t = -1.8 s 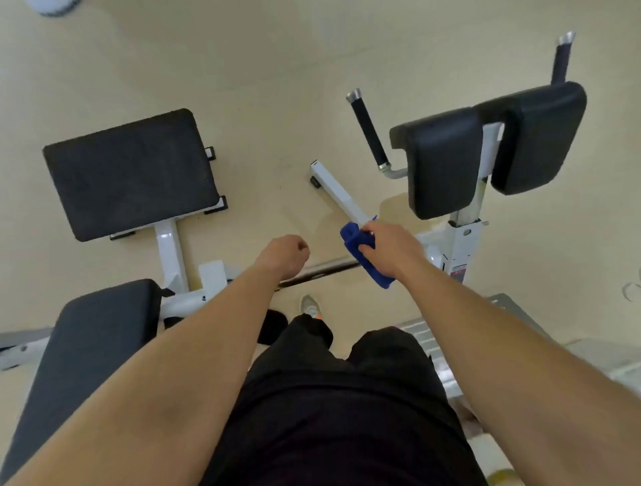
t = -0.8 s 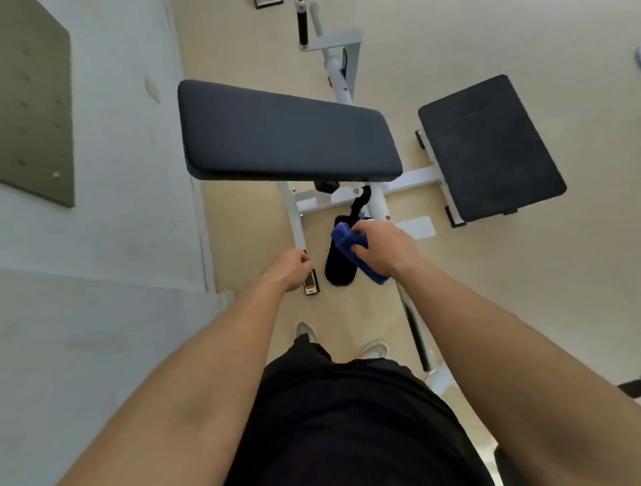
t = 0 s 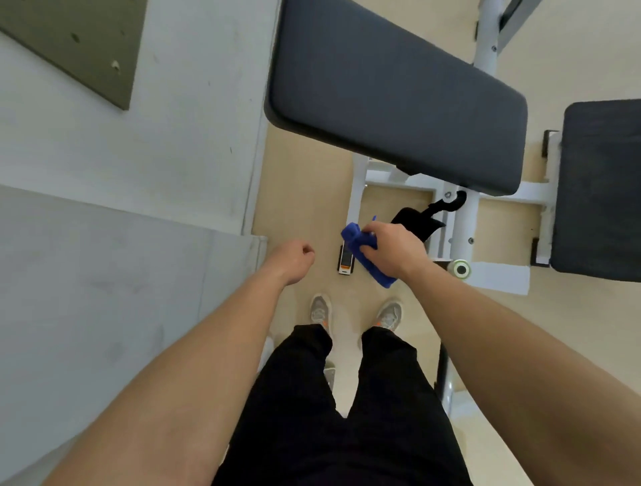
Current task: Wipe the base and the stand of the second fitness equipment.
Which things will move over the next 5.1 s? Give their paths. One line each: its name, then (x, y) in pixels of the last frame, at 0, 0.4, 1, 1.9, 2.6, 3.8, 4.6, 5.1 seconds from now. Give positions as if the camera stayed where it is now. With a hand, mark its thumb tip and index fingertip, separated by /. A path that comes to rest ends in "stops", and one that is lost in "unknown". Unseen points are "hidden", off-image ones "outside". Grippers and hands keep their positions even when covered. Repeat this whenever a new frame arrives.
blue cleaning cloth: (361, 250) (350, 240) (343, 243) (349, 231) (354, 212) (346, 256) (348, 247) (352, 217)
left hand: (311, 252)/(313, 253) (339, 235)/(340, 224) (341, 231)/(338, 231) (346, 222)/(345, 218) (349, 213)/(351, 211) (342, 260)/(345, 251) (344, 249)/(347, 241) (347, 223)/(351, 219)
right hand: (365, 243)/(364, 235) (351, 236)/(353, 232) (344, 236)/(342, 229) (355, 224)/(361, 220) (356, 214)/(355, 211) (345, 260)/(347, 251) (348, 249)/(350, 240) (353, 221)/(355, 215)

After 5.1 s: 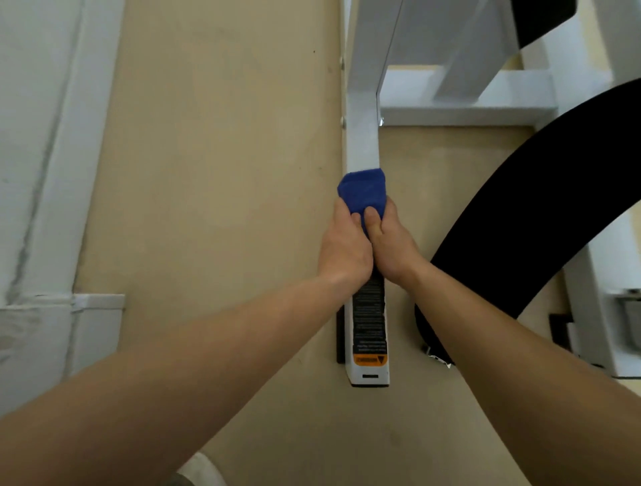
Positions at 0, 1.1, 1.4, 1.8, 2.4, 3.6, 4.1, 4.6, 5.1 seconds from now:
blue cleaning cloth: (363, 196) (364, 107) (363, 178) (363, 184) (393, 99) outside outside outside outside
left hand: (354, 212)/(361, 201) (349, 100)/(348, 104) (355, 187)/(357, 182) (353, 191)/(353, 196) (374, 71)/(382, 65) outside outside outside outside
right hand: (368, 207)/(369, 194) (372, 104)/(366, 118) (371, 188)/(363, 183) (368, 188)/(363, 195) (403, 93)/(388, 79) outside outside unknown

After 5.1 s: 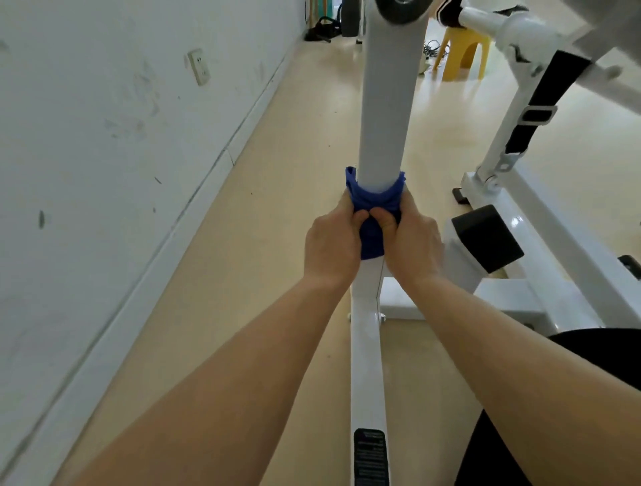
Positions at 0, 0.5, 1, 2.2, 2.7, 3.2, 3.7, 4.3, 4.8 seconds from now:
blue cleaning cloth: (373, 208) (375, 233) (369, 270) (362, 375) (367, 370) (370, 305) (364, 384) outside outside
left hand: (353, 209)/(363, 192) (351, 224)/(359, 236) (351, 259)/(356, 274) (350, 358)/(346, 380) (363, 374)/(342, 344) (357, 303)/(351, 297) (358, 389)/(364, 376) outside/(347, 474) outside
right hand: (382, 204)/(389, 180) (383, 240)/(379, 251) (380, 271)/(375, 281) (372, 361)/(379, 377) (390, 368)/(399, 351) (381, 391)/(386, 373) (382, 403)/(377, 377) (395, 395)/(390, 380) (401, 424)/(398, 407)

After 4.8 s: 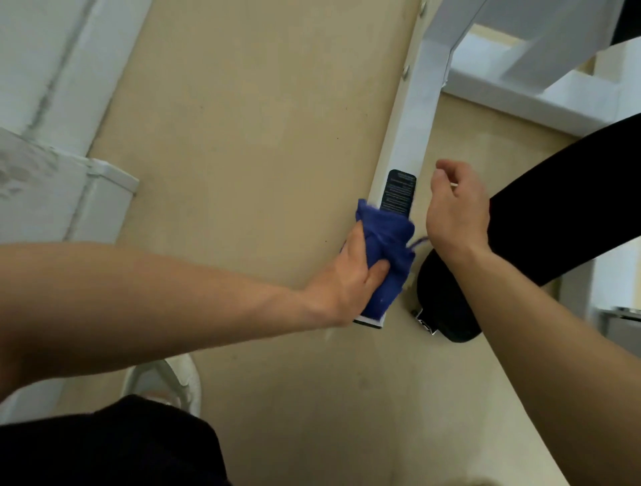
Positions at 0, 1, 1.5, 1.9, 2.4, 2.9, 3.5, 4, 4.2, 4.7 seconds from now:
blue cleaning cloth: (386, 251) (431, 61) (426, 57) outside outside hidden (497, 24) (510, 59) (549, 19) outside
left hand: (386, 254)/(365, 212) (422, 43)/(421, 49) (427, 20)/(422, 36) unknown
right hand: (441, 169)/(438, 160) (440, 96)/(433, 91) (440, 99)/(440, 93) (439, 97)/(437, 91) outside outside (519, 11)/outside (534, 38)/(541, 10) (541, 9)/outside outside

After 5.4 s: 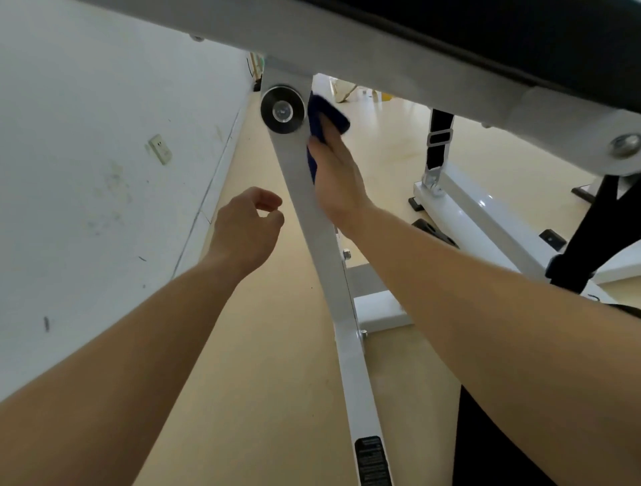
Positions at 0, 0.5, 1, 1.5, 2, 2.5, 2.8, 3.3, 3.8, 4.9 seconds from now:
blue cleaning cloth: (320, 128) (331, 196) (337, 219) (351, 248) (352, 263) (380, 271) (363, 253) (359, 264) (367, 262) (366, 279)
left hand: (275, 210)/(280, 199) (282, 258)/(288, 245) (283, 296)/(287, 285) (291, 312)/(296, 302) (296, 313)/(300, 304) (313, 324)/(320, 313) (312, 326)/(318, 317) (296, 343)/(302, 336) (310, 331)/(314, 331) (333, 334)/(328, 326)
right hand: (315, 138)/(313, 111) (325, 197)/(335, 158) (334, 224)/(334, 202) (360, 263)/(347, 245) (353, 283)/(344, 255) (387, 289)/(382, 261) (373, 296)/(356, 262) (371, 279)/(365, 259) (369, 287)/(364, 271) (363, 276)/(372, 269)

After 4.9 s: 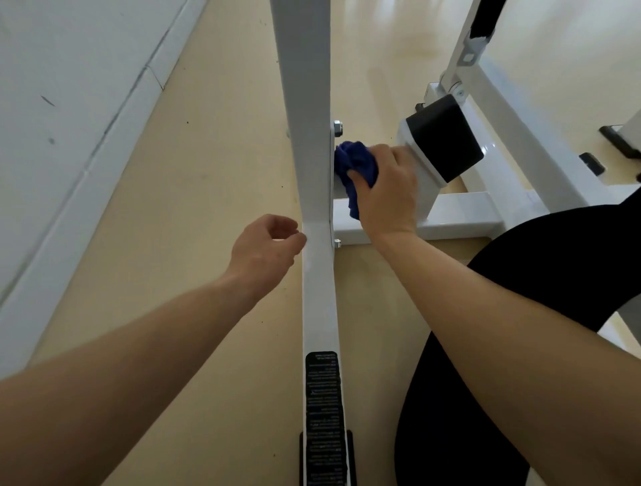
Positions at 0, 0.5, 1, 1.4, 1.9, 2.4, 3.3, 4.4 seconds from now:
blue cleaning cloth: (356, 170) (356, 183) (356, 202) (346, 219) (348, 213) (351, 220) (410, 199) (447, 213)
left hand: (300, 233)/(296, 223) (275, 227)/(278, 220) (263, 230)/(272, 226) (274, 241)/(282, 238) (269, 245)/(277, 242) (279, 250)/(284, 247) (346, 243)/(348, 240) (385, 241)/(384, 232)
right hand: (353, 166)/(366, 159) (366, 196)/(369, 186) (383, 198)/(371, 178) (357, 247)/(353, 205) (342, 232)/(344, 206) (360, 248)/(352, 228) (412, 240)/(422, 197) (439, 218)/(440, 203)

